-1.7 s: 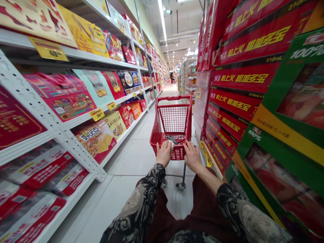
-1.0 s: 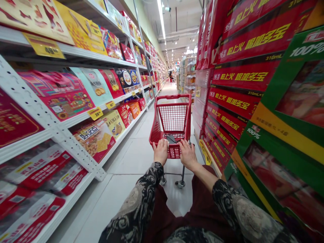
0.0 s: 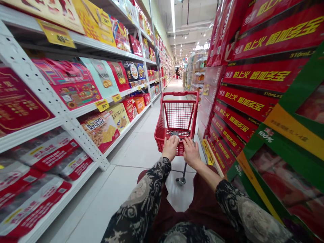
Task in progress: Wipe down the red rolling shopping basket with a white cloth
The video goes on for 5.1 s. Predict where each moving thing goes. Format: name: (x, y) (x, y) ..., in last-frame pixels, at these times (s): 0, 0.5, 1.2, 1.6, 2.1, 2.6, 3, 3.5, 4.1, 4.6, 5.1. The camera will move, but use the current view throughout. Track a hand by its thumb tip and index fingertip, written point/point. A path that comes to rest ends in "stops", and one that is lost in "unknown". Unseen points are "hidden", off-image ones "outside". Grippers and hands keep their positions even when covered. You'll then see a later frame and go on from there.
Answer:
white cloth: (177, 138) (172, 138) (178, 140) (181, 139) (183, 138) (169, 137) (173, 137) (181, 138) (173, 137) (158, 135) (181, 138)
left hand: (176, 144)/(179, 139) (173, 142)/(174, 138) (178, 143)/(179, 138) (179, 144)/(181, 138) (185, 146)/(187, 139) (169, 143)/(171, 137) (171, 144)/(174, 138) (181, 145)/(183, 139) (171, 145)/(175, 138) (159, 143)/(162, 135) (179, 147)/(182, 140)

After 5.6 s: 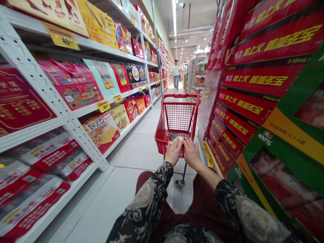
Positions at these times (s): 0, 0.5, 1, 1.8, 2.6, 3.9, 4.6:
white cloth: (180, 139) (173, 138) (169, 137) (168, 137) (175, 140) (159, 142) (169, 142)
left hand: (178, 149)/(181, 141) (171, 148)/(174, 140) (169, 147)/(172, 139) (167, 146)/(170, 139) (176, 145)/(175, 135) (153, 161)/(155, 152) (162, 160)/(163, 147)
right hand: (187, 151)/(183, 140) (188, 151)/(184, 141) (186, 152)/(182, 142) (186, 153)/(182, 142) (178, 148)/(176, 137) (164, 150)/(157, 146) (173, 152)/(166, 147)

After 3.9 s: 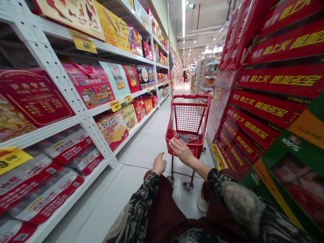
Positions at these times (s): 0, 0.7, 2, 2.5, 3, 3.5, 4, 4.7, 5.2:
white cloth: (171, 143) (180, 143) (188, 152) (178, 145) (170, 145) (173, 143) (193, 138) (193, 142) (192, 144)
left hand: (164, 161)/(166, 153) (173, 161)/(174, 148) (181, 165)/(181, 151) (174, 161)/(173, 147) (168, 161)/(167, 148) (170, 161)/(170, 148) (173, 150)/(174, 140) (184, 160)/(186, 146) (190, 160)/(189, 146)
right hand: (175, 151)/(169, 147) (185, 153)/(177, 148) (196, 160)/(187, 156) (184, 154)/(177, 149) (176, 152)/(170, 147) (179, 152)/(172, 147) (198, 150)/(192, 142) (211, 147)/(205, 139) (197, 148)/(191, 142)

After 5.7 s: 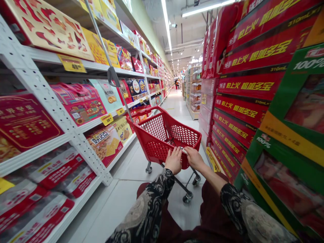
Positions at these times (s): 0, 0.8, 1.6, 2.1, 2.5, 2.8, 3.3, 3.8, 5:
white cloth: (185, 150) (195, 145) (180, 144) (189, 147) (191, 148) (177, 147) (172, 145) (151, 140) (169, 145)
left hand: (180, 163)/(181, 149) (172, 158)/(173, 144) (174, 158)/(174, 146) (190, 152)/(189, 142) (191, 151)/(192, 146) (178, 147)/(179, 145) (172, 145)/(172, 145) (152, 143)/(154, 138) (167, 146)/(168, 141)
right hand: (189, 155)/(183, 148) (198, 150)/(193, 142) (185, 151)/(179, 143) (189, 158)/(190, 144) (199, 161)/(196, 147) (198, 160)/(194, 149) (195, 160)/(190, 149) (201, 159)/(198, 147) (188, 157)/(184, 146)

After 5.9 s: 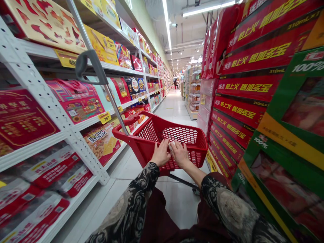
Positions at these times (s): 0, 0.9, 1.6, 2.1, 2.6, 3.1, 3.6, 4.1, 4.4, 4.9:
red rolling shopping basket: (164, 142) (164, 142) (167, 142) (168, 142) (169, 144) (169, 146) (168, 148) (163, 151) stops
white cloth: (171, 146) (192, 145) (206, 145) (192, 144) (183, 145) (164, 144) (152, 143) (106, 93) (113, 103) (118, 113)
left hand: (168, 153)/(169, 140) (171, 154)/(168, 142) (169, 154)/(167, 141) (164, 152)/(162, 140) (160, 153)/(159, 140) (145, 148)/(142, 135) (137, 145)/(131, 132) (135, 148)/(132, 134) (135, 150)/(132, 135) (130, 150)/(123, 135)
right hand: (173, 150)/(171, 143) (196, 149)/(193, 142) (205, 146)/(203, 141) (194, 147)/(192, 141) (185, 147)/(182, 142) (167, 146)/(164, 141) (156, 146)/(151, 138) (116, 99)/(104, 92) (121, 113)/(113, 111) (127, 122)/(119, 120)

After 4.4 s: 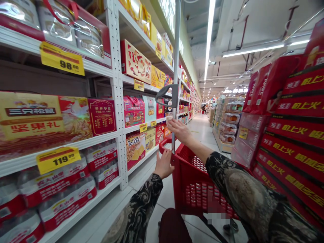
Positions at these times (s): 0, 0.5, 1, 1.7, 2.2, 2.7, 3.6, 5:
red rolling shopping basket: (202, 179) (204, 179) (208, 174) (208, 174) (207, 172) stops
white cloth: (169, 122) (170, 130) (181, 173) (180, 181) (195, 177) (203, 176) (214, 190) (233, 201)
left hand: (173, 166)/(172, 151) (168, 165)/(165, 149) (166, 183)/(164, 166) (171, 188)/(171, 171) (181, 190)/(181, 172) (199, 193)/(198, 177) (207, 203)/(209, 187) (223, 208)/(225, 192)
right hand: (173, 130)/(167, 127) (174, 139)/(168, 136) (174, 182)/(169, 179) (183, 188)/(176, 183) (192, 185)/(185, 180) (209, 185)/(203, 173) (220, 201)/(210, 191) (241, 214)/(231, 198)

